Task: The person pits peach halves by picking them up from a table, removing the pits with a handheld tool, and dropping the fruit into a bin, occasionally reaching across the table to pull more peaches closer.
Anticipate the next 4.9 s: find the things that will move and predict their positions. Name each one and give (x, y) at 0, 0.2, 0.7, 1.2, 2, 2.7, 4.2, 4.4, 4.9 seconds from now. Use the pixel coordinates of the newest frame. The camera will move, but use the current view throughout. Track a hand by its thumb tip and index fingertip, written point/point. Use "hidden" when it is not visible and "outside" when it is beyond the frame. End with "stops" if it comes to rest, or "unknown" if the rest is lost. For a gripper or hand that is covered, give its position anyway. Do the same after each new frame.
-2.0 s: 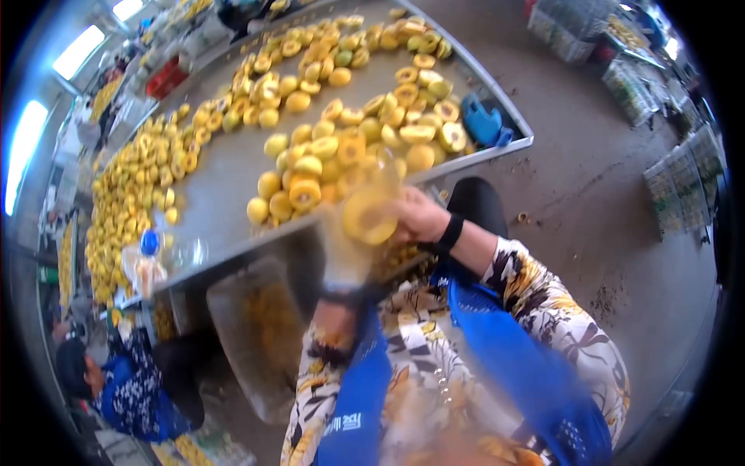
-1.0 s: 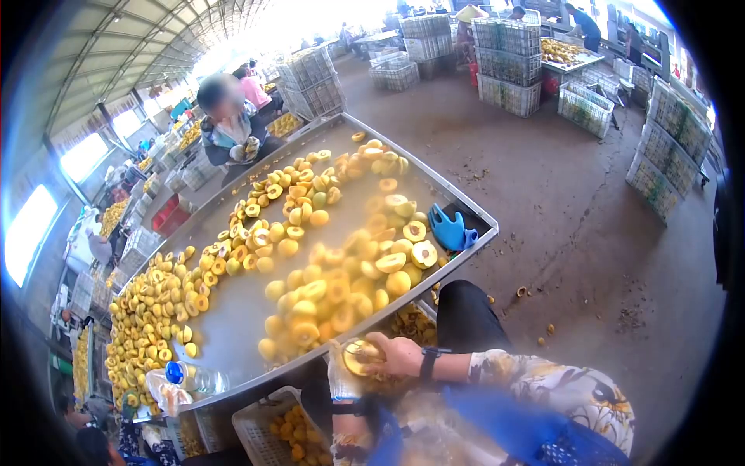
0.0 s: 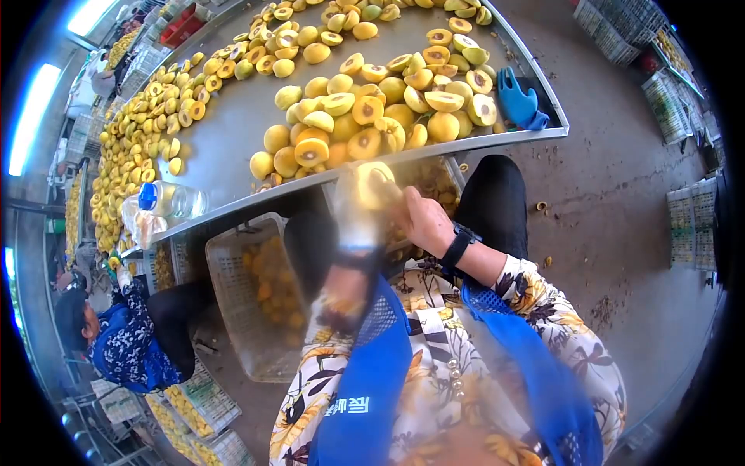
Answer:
wooden-handled pitting tool: (393, 196) (391, 201) (382, 204) (379, 216) (388, 215) (368, 156) (368, 219) stops
yellow peach half: (374, 185) (375, 188) (365, 184) (372, 189) (253, 244) hidden hidden hidden hidden
yellow peach half: (311, 153) (311, 153) (311, 153) (311, 153) (311, 153) (321, 169) (360, 196) (364, 195) (366, 201)
left hand: (344, 168)/(368, 164) (369, 172)/(370, 168) (349, 175)/(357, 169) (357, 170)/(361, 174) (241, 216)/(228, 219) (317, 169)/(307, 151) (336, 178)/(349, 177) (342, 174)/(355, 178) (349, 180)/(358, 184)
right hand: (392, 211)/(407, 206) (394, 218)/(407, 209) (379, 220)/(387, 216) (377, 234)/(376, 228) (384, 226)/(392, 221) (364, 180)/(368, 148) (370, 237)/(367, 225) (371, 236)/(367, 227) (362, 250)/(363, 248)

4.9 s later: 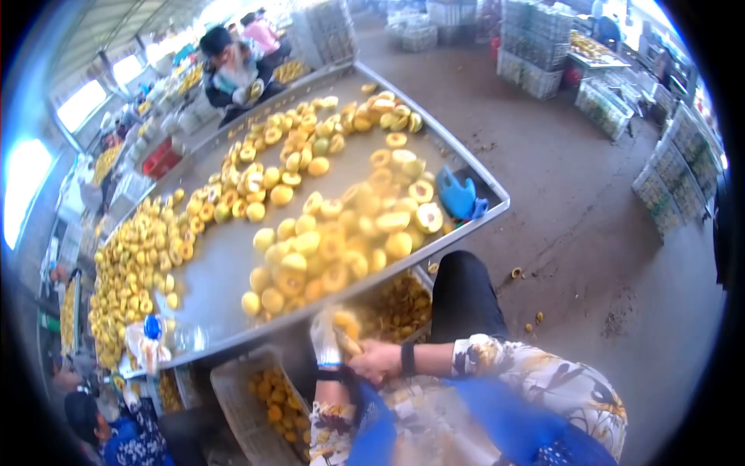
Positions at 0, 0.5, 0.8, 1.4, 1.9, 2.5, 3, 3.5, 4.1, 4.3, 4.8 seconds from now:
wooden-handled pitting tool: (348, 343) (360, 319) (358, 325) (365, 320) (350, 288) (360, 283) (364, 285) (367, 284) (369, 307) (362, 312) (359, 333)
yellow peach half: (290, 283) (290, 283) (290, 283) (294, 266) (330, 294) (343, 307) (343, 309) (360, 301) (333, 312) (341, 311) (344, 315)
left hand: (327, 310)/(336, 312) (236, 337)/(225, 340) (291, 272)/(279, 274) (304, 285)/(290, 273) (327, 299)/(322, 288) (308, 304)/(334, 286) (310, 304)/(335, 289) (354, 305)/(354, 295) (312, 306)/(326, 296) (341, 304)/(333, 294) (342, 306)/(340, 301)
right hand: (348, 366)/(349, 363) (359, 341)/(361, 341) (360, 344)/(361, 343) (364, 340)/(365, 335) (344, 305)/(347, 282) (351, 301)/(346, 289) (358, 305)/(360, 289) (368, 303)/(373, 296) (370, 319)/(376, 314) (370, 327)/(375, 320) (366, 345)/(368, 336)

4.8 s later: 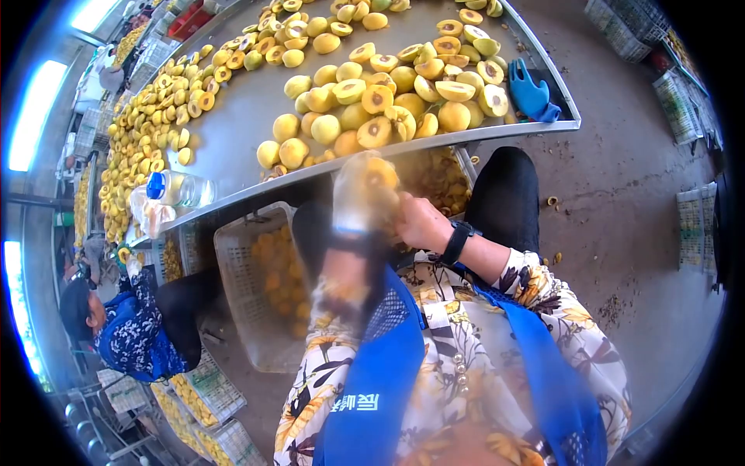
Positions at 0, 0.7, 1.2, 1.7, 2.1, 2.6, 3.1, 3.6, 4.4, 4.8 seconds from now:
wooden-handled pitting tool: (391, 203) (380, 207) (378, 206) (382, 214) (394, 195) (374, 155) (379, 193) (379, 201) (378, 216) (393, 197)
yellow peach half: (293, 153) (293, 153) (293, 153) (293, 153) (286, 147) (351, 179) (358, 182) (356, 181) (372, 184) (288, 207)
left hand: (380, 165)/(377, 159) (350, 158)/(359, 161) (337, 160)/(362, 164) (283, 154)/(270, 146) (281, 130)/(284, 131) (326, 166)/(348, 155) (338, 170)/(345, 159) (327, 157)/(359, 162) (360, 170)/(366, 172) (266, 192)/(288, 193)
right hand: (395, 219)/(399, 209) (384, 227)/(380, 221) (380, 232)/(378, 231) (384, 232)/(387, 228) (388, 215)/(393, 199) (361, 180)/(369, 160) (384, 214)/(394, 204) (379, 221)/(379, 215) (375, 240)/(374, 241) (390, 222)/(387, 222)

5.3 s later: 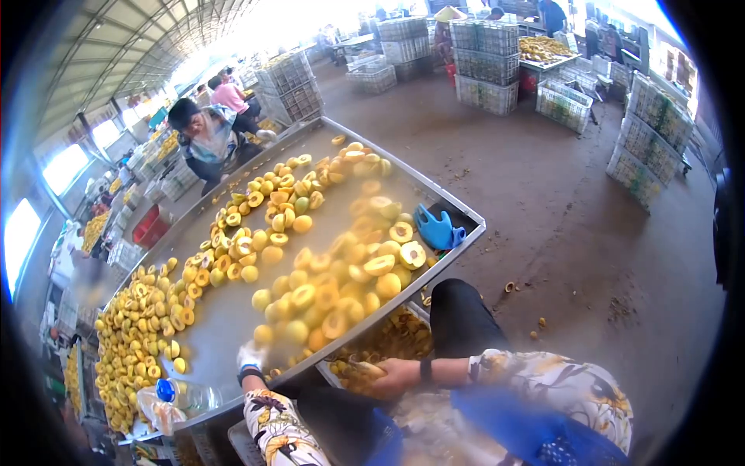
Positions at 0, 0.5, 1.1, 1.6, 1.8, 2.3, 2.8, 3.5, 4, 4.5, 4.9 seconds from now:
wooden-handled pitting tool: (368, 369) (352, 359) (349, 360) (351, 361) (350, 361) (348, 362) (364, 332) (362, 355) (360, 368) (361, 376) (362, 378)
yellow peach half: (263, 336) (276, 354) (333, 349) (332, 364) (344, 359) (351, 373) (353, 353) (346, 351) (349, 356) stops
left hand: (263, 350)/(251, 343) (248, 354)/(264, 343) (316, 352)/(317, 340) (306, 357)/(326, 352) (320, 356)/(341, 350) (324, 360)/(349, 354) (327, 358)/(343, 340) (332, 353)/(332, 342) (330, 347)/(338, 341) (329, 351)/(336, 349) (332, 348)/(341, 346)
right hand: (373, 386)/(377, 386) (357, 373)/(363, 362) (361, 374)/(364, 366) (355, 380)/(360, 368) (352, 374)/(351, 370) (367, 371)/(369, 364) (357, 352)/(355, 340) (376, 370)/(380, 359) (373, 380)/(373, 372) (368, 392)/(363, 384) (369, 396)/(362, 391)

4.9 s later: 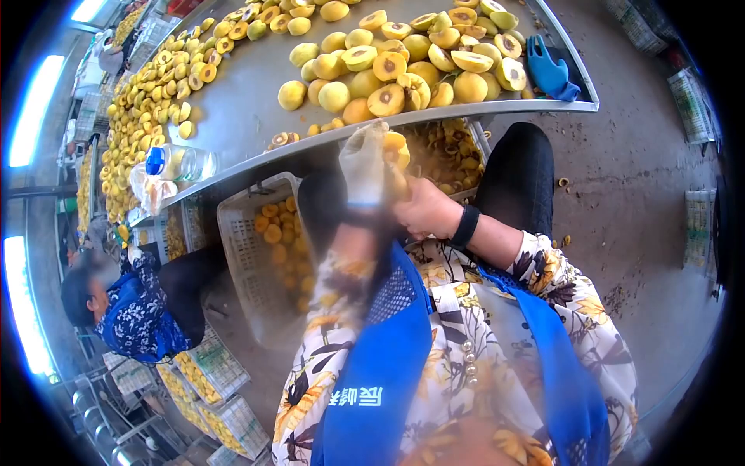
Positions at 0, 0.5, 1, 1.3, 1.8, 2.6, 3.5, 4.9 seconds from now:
wooden-handled pitting tool: (397, 182) (403, 170) (409, 181) (432, 175) (427, 151) (411, 147) (398, 172) (400, 179)
yellow peach half: (393, 151) (353, 150) hidden hidden hidden hidden hidden hidden
yellow peach half: (387, 100) (387, 100) (387, 100) (387, 100) (361, 100) (372, 144) (388, 142) hidden
orange-yellow peach half: (359, 112) (359, 112) (359, 112) (359, 112) (359, 112) (359, 112) (359, 112) (332, 113)
left hand: (377, 126)/(388, 129) (320, 136)/(353, 135) (338, 122)/(314, 112) (403, 103)/(387, 85) (371, 107)/(352, 90) (365, 135)/(367, 127) (366, 130)/(369, 121) (331, 122)/(314, 117)
right hand: (395, 208)/(388, 198) (401, 199)/(400, 198) (405, 203)/(406, 203) (422, 198)/(422, 196) (423, 174)/(423, 165) (408, 162)/(422, 151) (401, 189)/(401, 174) (399, 196)/(403, 189)

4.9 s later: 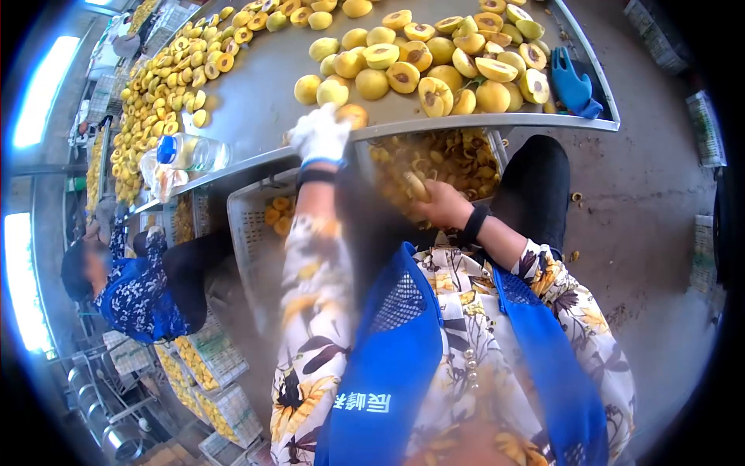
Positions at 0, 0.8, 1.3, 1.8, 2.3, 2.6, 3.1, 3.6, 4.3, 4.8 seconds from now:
wooden-handled pitting tool: (416, 186) (409, 166) (411, 185) (408, 189) (406, 185) (417, 179) (420, 192) (397, 166) (407, 181) (405, 183)
orange-yellow peach half: (350, 116) (385, 150) (396, 166) (404, 161) (405, 153) (327, 167) hidden hidden hidden hidden
pale yellow peach half: (333, 93) (333, 93) (333, 93) (333, 93) (333, 93) (333, 93) (335, 86) (362, 151) (387, 166) (397, 153)
left hand: (348, 122)/(331, 115) (349, 131)/(382, 127) (376, 127)/(408, 144) (392, 141)/(392, 136) (378, 129)/(404, 136) (297, 152)/(326, 147) (352, 100)/(326, 80) (332, 128)/(366, 123) (370, 139)/(402, 145) (374, 134)/(387, 133)
right hand: (413, 203)/(417, 196) (411, 185)/(425, 176) (422, 204)/(426, 191) (410, 213)/(402, 203) (405, 215)/(402, 212) (418, 205)/(418, 207) (417, 208)/(419, 200) (404, 185)/(412, 172) (414, 203)/(422, 190) (404, 206)/(400, 196)

